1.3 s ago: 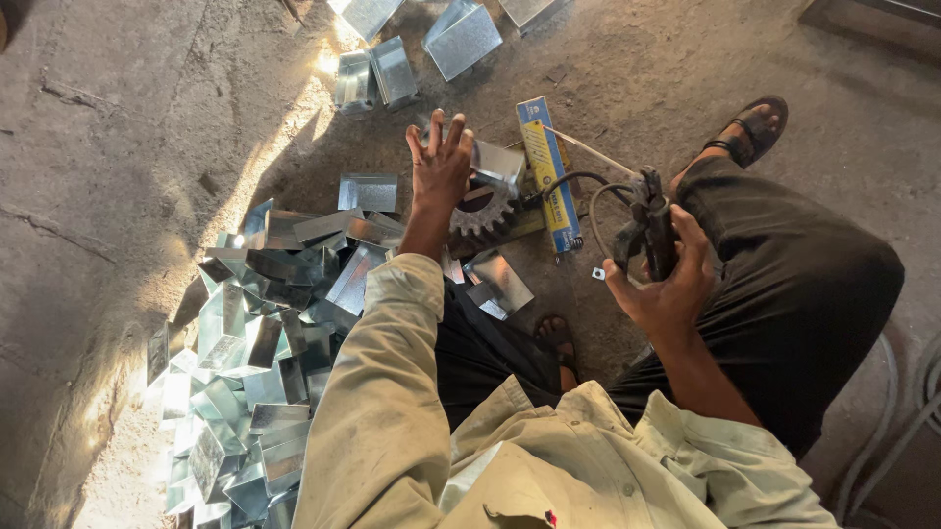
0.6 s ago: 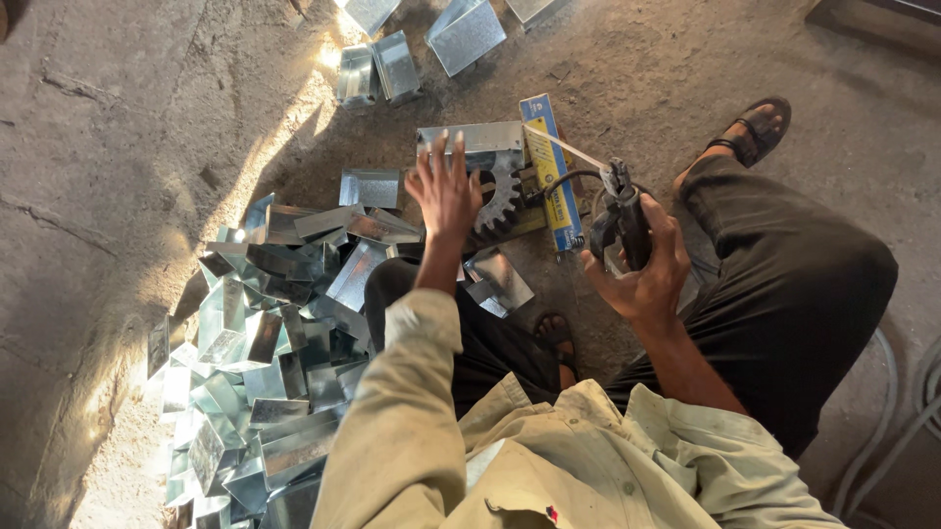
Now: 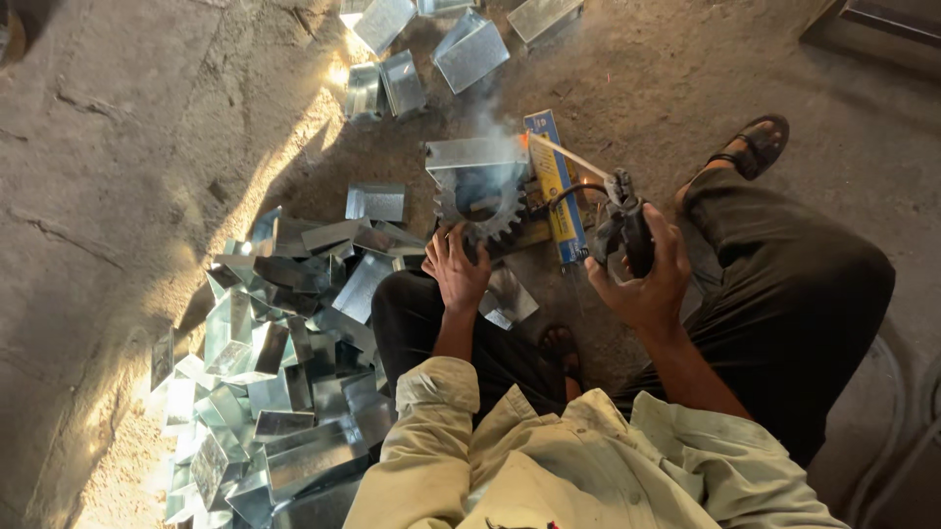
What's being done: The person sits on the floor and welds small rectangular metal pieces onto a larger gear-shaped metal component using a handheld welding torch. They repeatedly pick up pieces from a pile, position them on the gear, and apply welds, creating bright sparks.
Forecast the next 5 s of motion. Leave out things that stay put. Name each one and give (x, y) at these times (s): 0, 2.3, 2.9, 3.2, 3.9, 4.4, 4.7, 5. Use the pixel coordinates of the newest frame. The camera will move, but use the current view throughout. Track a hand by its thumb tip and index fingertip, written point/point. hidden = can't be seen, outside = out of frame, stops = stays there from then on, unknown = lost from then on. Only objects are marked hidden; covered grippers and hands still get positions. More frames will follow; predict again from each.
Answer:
black electrode holder with welding rod: (631, 228) (692, 195) (687, 211) (690, 235) (670, 224) (644, 344) (663, 248) (658, 243)
folded galvanized metal box: hidden hidden (258, 415) (316, 405) hidden hidden (350, 269) (444, 190)
right hand: (593, 259)/(646, 205) (646, 229)/(722, 188) (663, 221)/(714, 193) (658, 206)/(672, 192) (628, 255)/(691, 213) (611, 361)/(652, 324) (623, 276)/(682, 237) (618, 266)/(683, 223)

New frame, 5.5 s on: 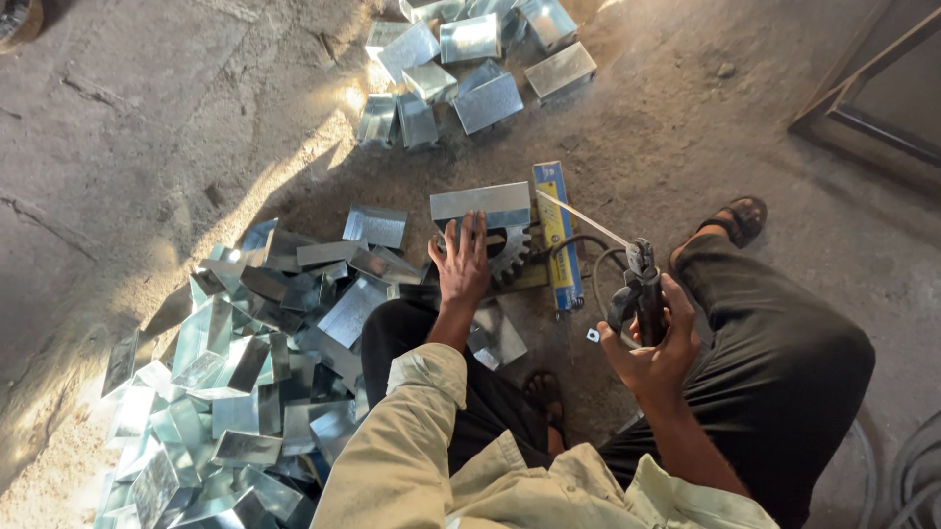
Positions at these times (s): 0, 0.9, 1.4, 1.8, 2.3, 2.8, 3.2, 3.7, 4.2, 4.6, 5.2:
black electrode holder with welding rod: (645, 297) (642, 292) (639, 290) (638, 287) (663, 282) (668, 283) (665, 283) (680, 286) (660, 286) (651, 287) (652, 287)
left hand: (476, 250)/(477, 213) (479, 250)/(477, 227) (478, 254)/(477, 230) (484, 258)/(475, 235) (476, 232)/(458, 201) (496, 200)/(464, 170) (486, 208)/(483, 213) (480, 211)/(483, 207) (479, 197)/(496, 195) (486, 226)/(487, 211) (485, 296)/(485, 284)
right hand: (602, 324)/(663, 280) (600, 322)/(660, 275) (601, 318)/(658, 273) (601, 315)/(661, 270) (614, 313)/(683, 272) (616, 312)/(691, 271) (616, 312)/(687, 272) (628, 309)/(704, 273) (613, 312)/(679, 273) (606, 318)/(668, 275) (608, 317)/(670, 273)

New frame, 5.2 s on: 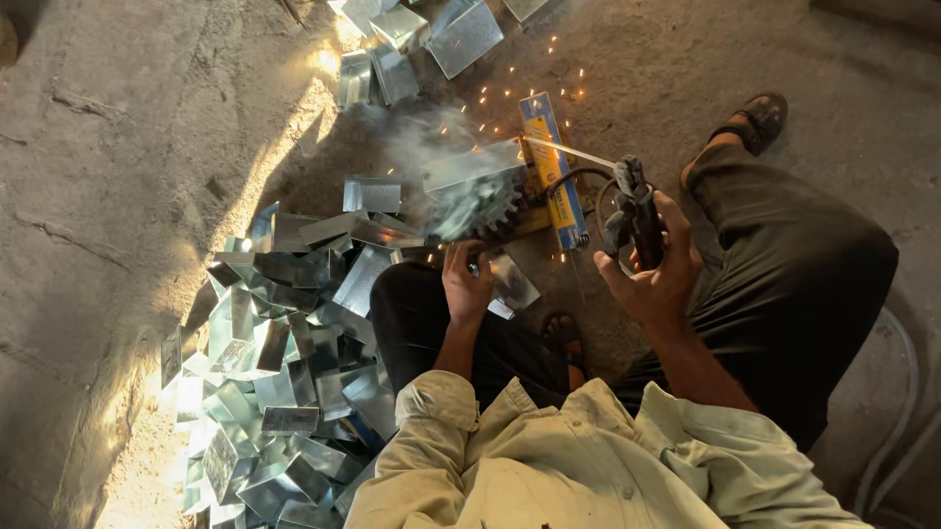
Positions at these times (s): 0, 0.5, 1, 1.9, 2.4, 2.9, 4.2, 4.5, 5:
black electrode holder with welding rod: (640, 215) (635, 215) (645, 215) (669, 205) (671, 208) (666, 214) (613, 226) (617, 227) (620, 220)
folded galvanized metal box: (472, 168) (472, 168) (472, 168) (462, 140) (488, 165) (490, 157) (447, 166) (449, 164) (453, 161)
left hand: (482, 254)/(479, 242) (484, 256)/(484, 244) (479, 250)/(474, 235) (486, 166)/(482, 152) (456, 142)/(461, 147) (468, 150)/(470, 139) (459, 217)/(450, 182) (457, 237)/(441, 211) (445, 237)/(429, 216)
right hand: (600, 254)/(656, 196) (596, 255)/(651, 197) (602, 255)/(660, 200) (617, 243)/(692, 188) (619, 244)/(691, 190) (617, 249)/(687, 195) (580, 266)/(627, 209) (582, 263)/(628, 210) (585, 261)/(637, 202)

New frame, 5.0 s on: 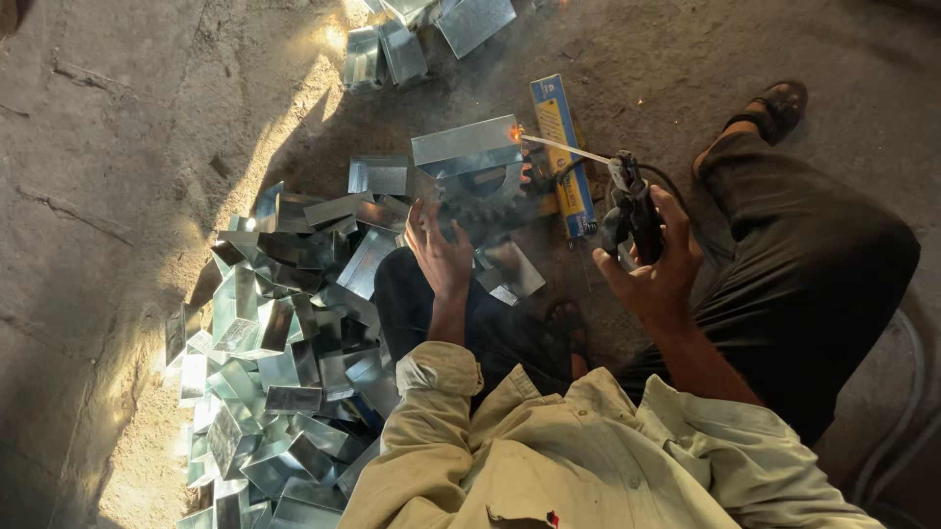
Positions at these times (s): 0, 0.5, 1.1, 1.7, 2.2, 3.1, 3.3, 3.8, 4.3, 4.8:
black electrode holder with welding rod: (635, 209) (633, 211) (669, 196) (664, 205) (660, 196) (654, 201) (641, 219) (622, 224) stops
left hand: (454, 225)/(439, 203) (456, 225)/(439, 202) (447, 214)/(419, 194) (482, 160)/(449, 107) (491, 140)/(477, 114) (485, 141)/(450, 126) (489, 153)/(453, 121) (478, 253)/(463, 234) stops
right hand: (598, 250)/(654, 190) (596, 251)/(649, 190) (620, 239)/(689, 185) (618, 238)/(686, 182) (612, 234)/(681, 181) (607, 239)/(666, 185) (596, 246)/(643, 201) (588, 257)/(629, 212) (586, 256)/(626, 214) (583, 253)/(616, 217)

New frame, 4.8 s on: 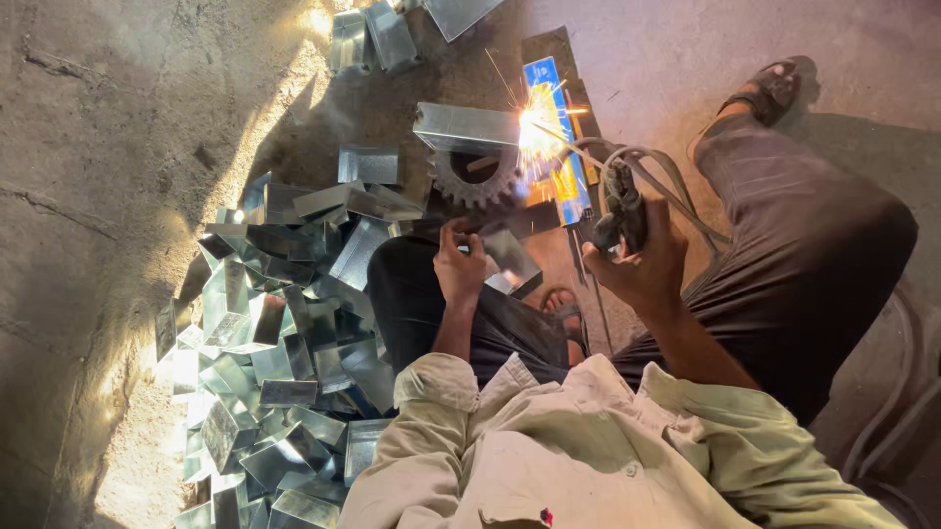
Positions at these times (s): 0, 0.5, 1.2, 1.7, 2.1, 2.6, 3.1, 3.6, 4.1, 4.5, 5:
black electrode holder with welding rod: (623, 209) (642, 200) (629, 209) (627, 209) (659, 206) (676, 192) (688, 185) (668, 196) (666, 188) (654, 193) (654, 188)
folded galvanized metal box: hidden hidden hidden hidden hidden hidden hidden (264, 355) (266, 391) (248, 375) (411, 134)
left hand: (473, 236)/(462, 220) (474, 232)/(461, 219) (481, 235)/(466, 218) (480, 235)/(471, 217) (474, 232)/(462, 213) (465, 139)/(473, 96) unknown
right hand: (588, 240)/(622, 203) (599, 233)/(640, 195) (592, 243)/(634, 199) (594, 243)/(626, 204) (612, 235)/(656, 202) (623, 215)/(679, 185) (637, 211)/(692, 175) (632, 207)/(663, 183) (628, 216)/(664, 181) (608, 221)/(654, 187) (609, 213)/(659, 169)

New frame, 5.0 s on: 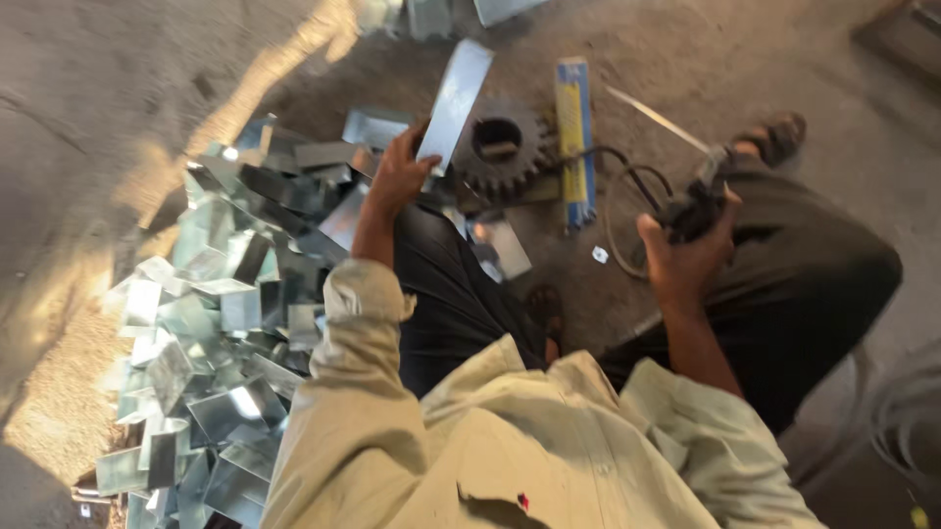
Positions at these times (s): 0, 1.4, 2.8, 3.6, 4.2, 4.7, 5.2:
black electrode holder with welding rod: (697, 201) (682, 203) (647, 218) (647, 218) (649, 213) (667, 212) (676, 209)
folded galvanized metal box: (454, 106) (515, 134) (503, 119) (503, 119) (503, 119) (503, 119) (491, 71)
left hand: (436, 152)/(426, 117) (477, 164)/(484, 132) (545, 295)/(545, 279) (543, 301)/(542, 282) (543, 301)/(542, 286) (539, 245)/(538, 228) (488, 108)/(470, 91)
right hand: (647, 218)/(705, 184) (636, 214)/(704, 186) (605, 238)/(652, 208) (606, 238)/(654, 207) (609, 236)/(653, 212) (618, 231)/(670, 204) (625, 226)/(680, 205)

